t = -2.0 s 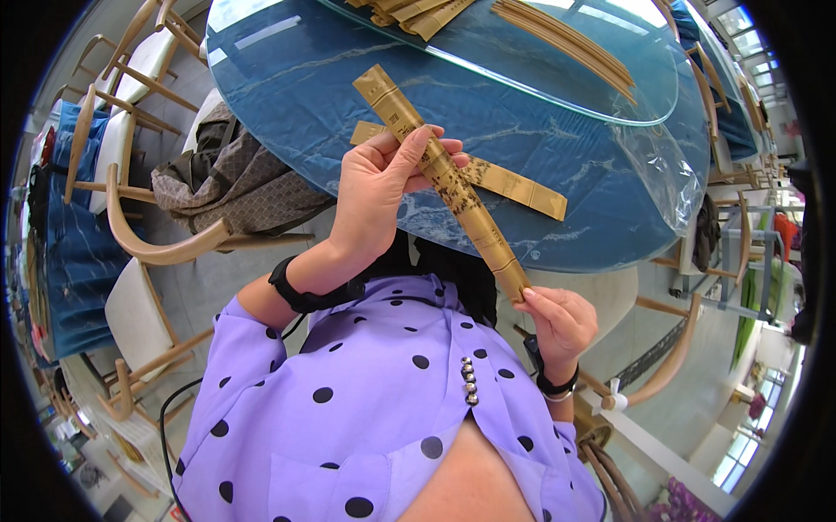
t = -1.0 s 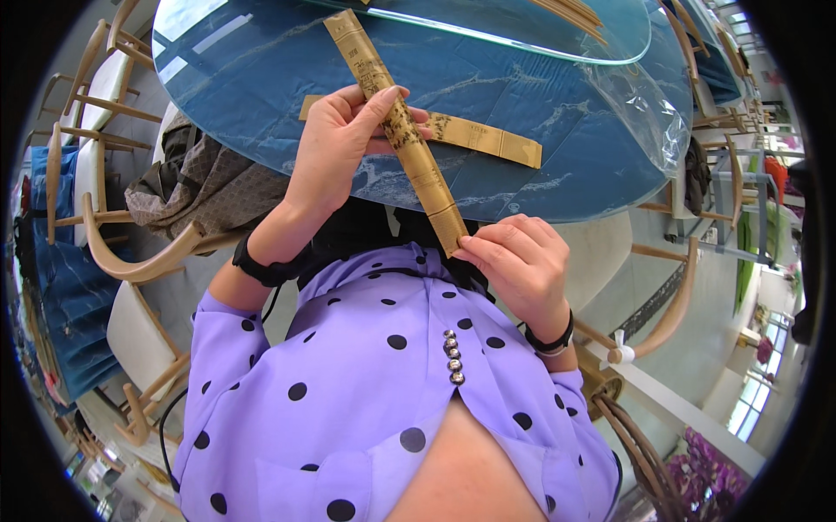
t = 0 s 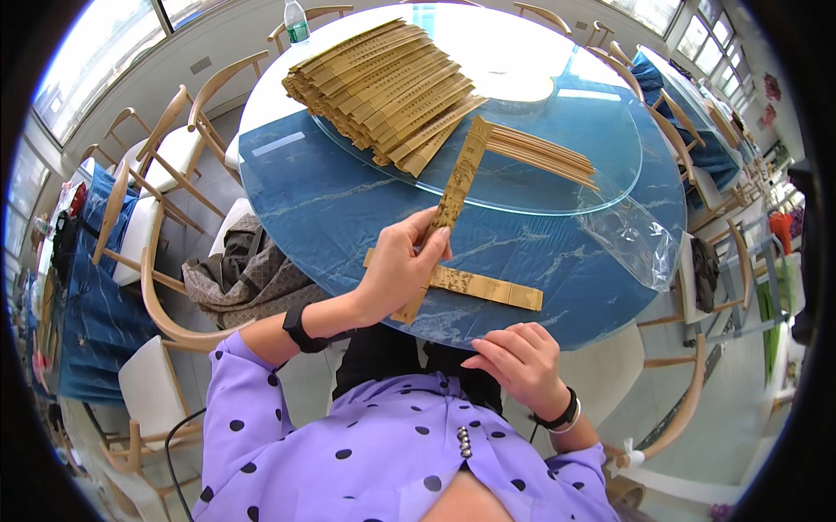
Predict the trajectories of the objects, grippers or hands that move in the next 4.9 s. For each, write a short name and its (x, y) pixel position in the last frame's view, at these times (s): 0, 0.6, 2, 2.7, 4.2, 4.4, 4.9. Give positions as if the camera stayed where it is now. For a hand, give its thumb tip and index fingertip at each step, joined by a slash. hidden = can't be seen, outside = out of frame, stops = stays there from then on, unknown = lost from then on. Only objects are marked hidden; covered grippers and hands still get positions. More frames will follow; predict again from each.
gold paper chopstick sleeve: (447, 215) (357, 53) hidden hidden hidden hidden hidden
gold paper chopstick sleeve: (455, 281) (455, 281) (455, 281) (455, 281) (438, 276) (439, 280) (429, 289)
pair of wooden chopsticks: hidden hidden (527, 184) (501, 312) (548, 298) (542, 299) (528, 305)
left hand: (447, 233)/(451, 217) (383, 73)/(391, 51) (427, 292)/(431, 264) (414, 272)/(454, 233) (490, 326)/(507, 266) (497, 335)/(508, 288) (490, 342)/(505, 303)
right hand: (468, 357)/(480, 344) (524, 316)/(533, 313) (531, 190)/(538, 187) (482, 322)/(505, 313) (525, 307)/(519, 310) (517, 316)/(511, 317) (505, 323)/(502, 320)

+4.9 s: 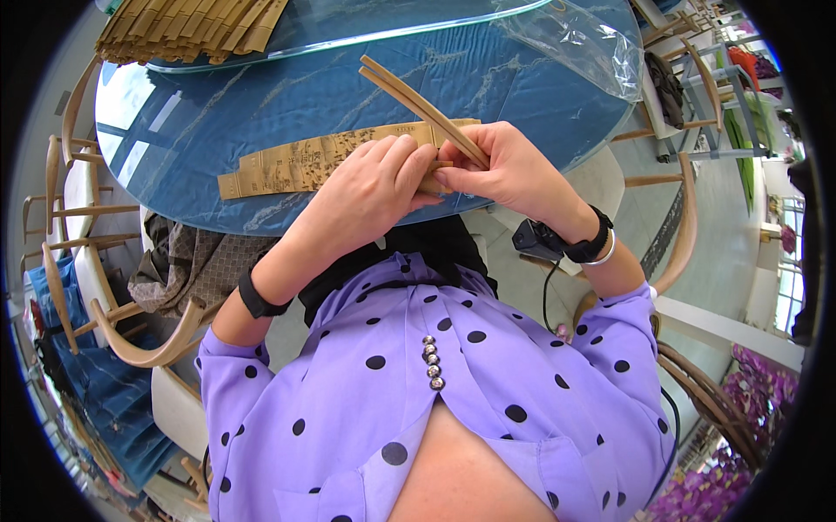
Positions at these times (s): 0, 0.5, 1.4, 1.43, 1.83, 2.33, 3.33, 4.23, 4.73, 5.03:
gold paper chopstick sleeve: (321, 172) (320, 173) (300, 163) (300, 163) (288, 148) (283, 152) (292, 138) (253, 148) (272, 142) (275, 149)
pair of wooden chopsticks: (462, 144) (463, 145) (524, 161) (524, 161) (507, 164) (472, 178) (451, 196) (431, 185) stops
left hand: (432, 205)/(431, 151) (426, 193)/(426, 156) (410, 171)/(404, 140) (410, 171)/(404, 139) (400, 158)/(375, 122) (340, 158)/(367, 173) (368, 166)/(380, 187) (293, 149)/(335, 149) (308, 146)/(339, 159) (316, 155)/(345, 158)
right hand: (438, 177)/(434, 174) (439, 178)/(438, 174) (506, 170)/(532, 152) (504, 172)/(529, 152) (488, 174)/(504, 150) (459, 190)/(474, 162) (440, 204)/(447, 178) (533, 221)/(533, 221) (536, 216)/(530, 225) (528, 217)/(526, 229)

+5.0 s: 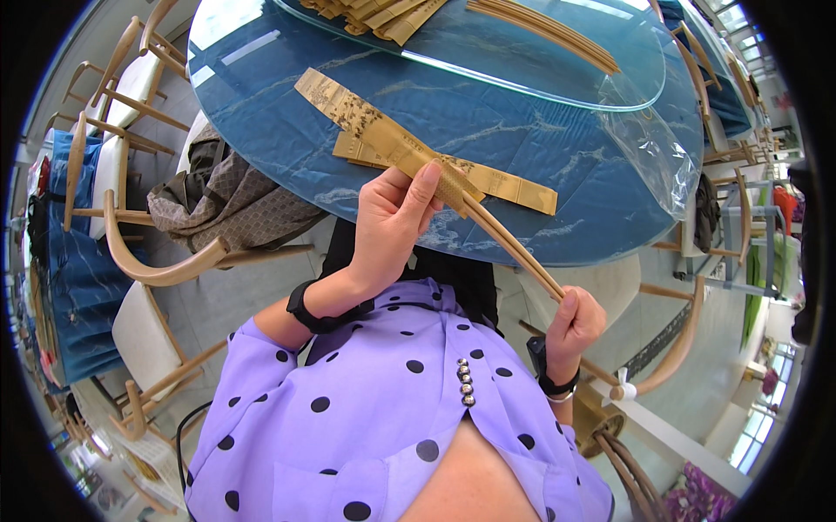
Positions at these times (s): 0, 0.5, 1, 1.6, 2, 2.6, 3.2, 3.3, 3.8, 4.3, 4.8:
gold paper chopstick sleeve: (389, 141) (396, 143) (390, 145) (394, 149) (403, 150) (416, 161) (432, 170) (438, 176) (448, 185) (450, 195) (455, 200)
pair of wooden chopsticks: (496, 228) (492, 229) (487, 227) (497, 239) (506, 242) (525, 260) (539, 273) (543, 278) hidden hidden hidden
left hand: (432, 166)/(451, 179) (439, 173)/(456, 185) (424, 162)/(453, 177) (422, 164)/(455, 176) (424, 159)/(456, 176) (415, 151)/(443, 168) (409, 148)/(442, 169) (419, 159)/(447, 177) (423, 155)/(446, 174) (398, 145)/(435, 165) (397, 145)/(431, 166)
right hand: (569, 288)/(561, 298) (561, 288)/(554, 296) (558, 283)/(554, 292) (551, 283)/(545, 292) (552, 279)/(546, 286) (559, 277)/(549, 286) (566, 279)/(552, 285) (566, 278)/(554, 279) (574, 283)/(569, 263) (568, 276)/(566, 253) (558, 270)/(559, 248)

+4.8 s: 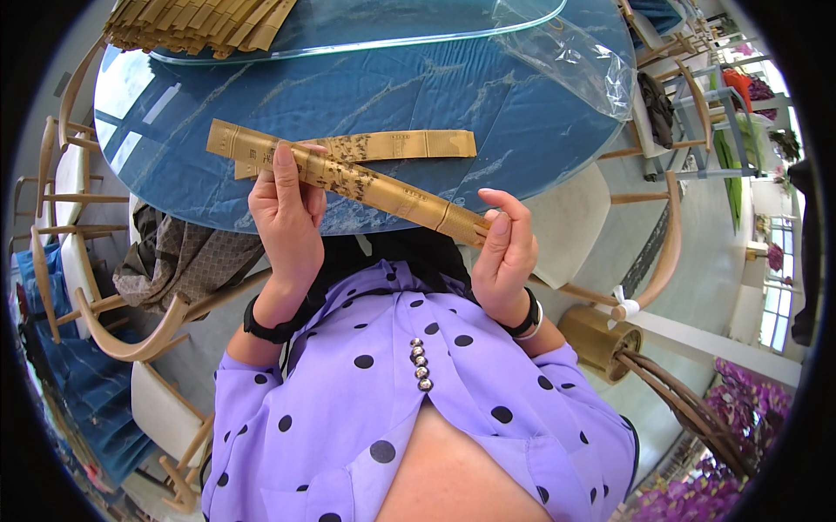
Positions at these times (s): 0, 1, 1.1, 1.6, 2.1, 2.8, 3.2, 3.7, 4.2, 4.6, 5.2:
gold paper chopstick sleeve: (350, 180) (334, 170) (338, 166) (340, 159) (319, 160) (359, 201) (330, 184) (333, 185) (331, 176) (324, 181) (308, 123)
left hand: (275, 150)/(319, 155) (256, 147)/(309, 148) (259, 145)/(314, 147) (252, 133)/(287, 111) (263, 122)/(292, 115) (338, 134)/(358, 126) (309, 117)/(330, 107) (319, 123)/(341, 116) (313, 118)/(336, 107) (313, 125)/(329, 113) (319, 133)/(329, 104)
right hand: (491, 213)/(485, 189) (495, 220)/(488, 237) (500, 219)/(489, 235) (495, 220)/(486, 231) (428, 250)/(443, 236) (402, 266)/(406, 249) (395, 295)/(395, 272) (383, 304)/(389, 285) (388, 285)/(387, 270) (389, 288)/(376, 278) (384, 272)/(378, 243)

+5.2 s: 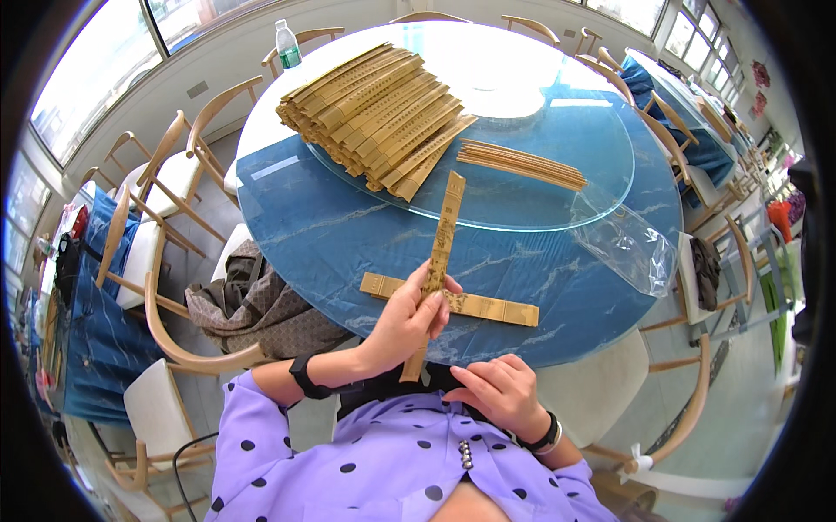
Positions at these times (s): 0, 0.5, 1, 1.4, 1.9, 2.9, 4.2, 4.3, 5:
gold paper chopstick sleeve: (435, 274) (332, 72) (335, 77) hidden hidden hidden hidden hidden hidden
pair of wooden chopsticks: hidden hidden hidden hidden (515, 183) (557, 249) (553, 287) (554, 296) (548, 339)
left hand: (441, 284)/(452, 265) (338, 70)/(355, 50) (362, 77)/(358, 54) (412, 278)/(415, 237) (436, 316)/(439, 283) (261, 153)/(244, 128) (271, 110)/(265, 95) (286, 110)/(279, 94) (449, 312)/(461, 288)
right hand: (452, 392)/(457, 370) (500, 352)/(514, 339) (535, 263)/(542, 253) (526, 181)/(533, 172) (524, 187)/(532, 180) (558, 260)/(568, 254) (561, 293)/(564, 293) (558, 300)/(562, 298) (543, 340)/(552, 343)

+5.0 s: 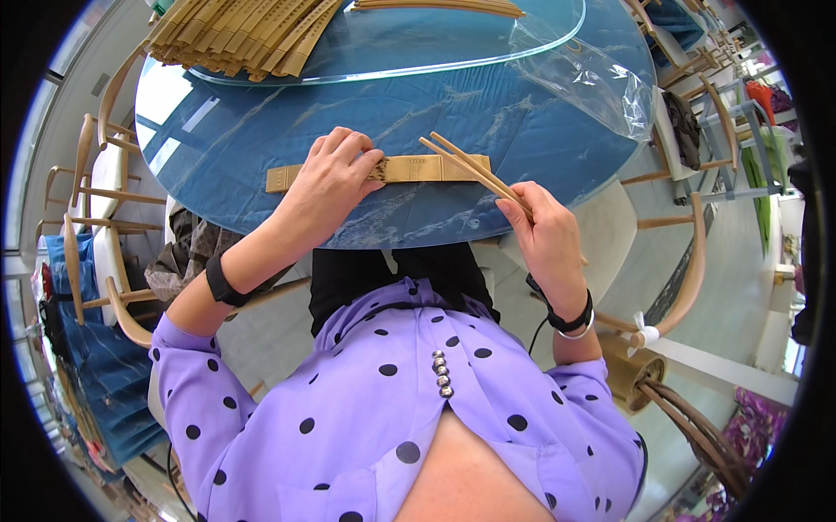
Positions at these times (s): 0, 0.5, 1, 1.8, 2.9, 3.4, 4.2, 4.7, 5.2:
pair of wooden chopsticks: (507, 194) (512, 182) (474, 196) (467, 196) (453, 205) (461, 198) (505, 193) (525, 194) (508, 201)
gold paper chopstick sleeve: (379, 170) (374, 172) (343, 201) (337, 194) (337, 192) (336, 188) (318, 188) stops
gold paper chopstick sleeve: hidden hidden (371, 167) (371, 167) (359, 182) (351, 185) (286, 207) stops
left hand: (377, 187)/(382, 155) (363, 191)/(368, 155) (432, 237)/(433, 174) (431, 228)/(431, 185) (424, 253)/(428, 210) (431, 240)/(423, 212) (418, 210)/(396, 183) stops
right hand: (500, 197)/(514, 199) (486, 178)/(483, 171) (448, 205)/(441, 221) (437, 210)/(442, 213) (426, 235)/(437, 232) (431, 226)/(439, 225) (493, 207)/(515, 184) (515, 208)/(538, 180) (496, 211)/(510, 187)

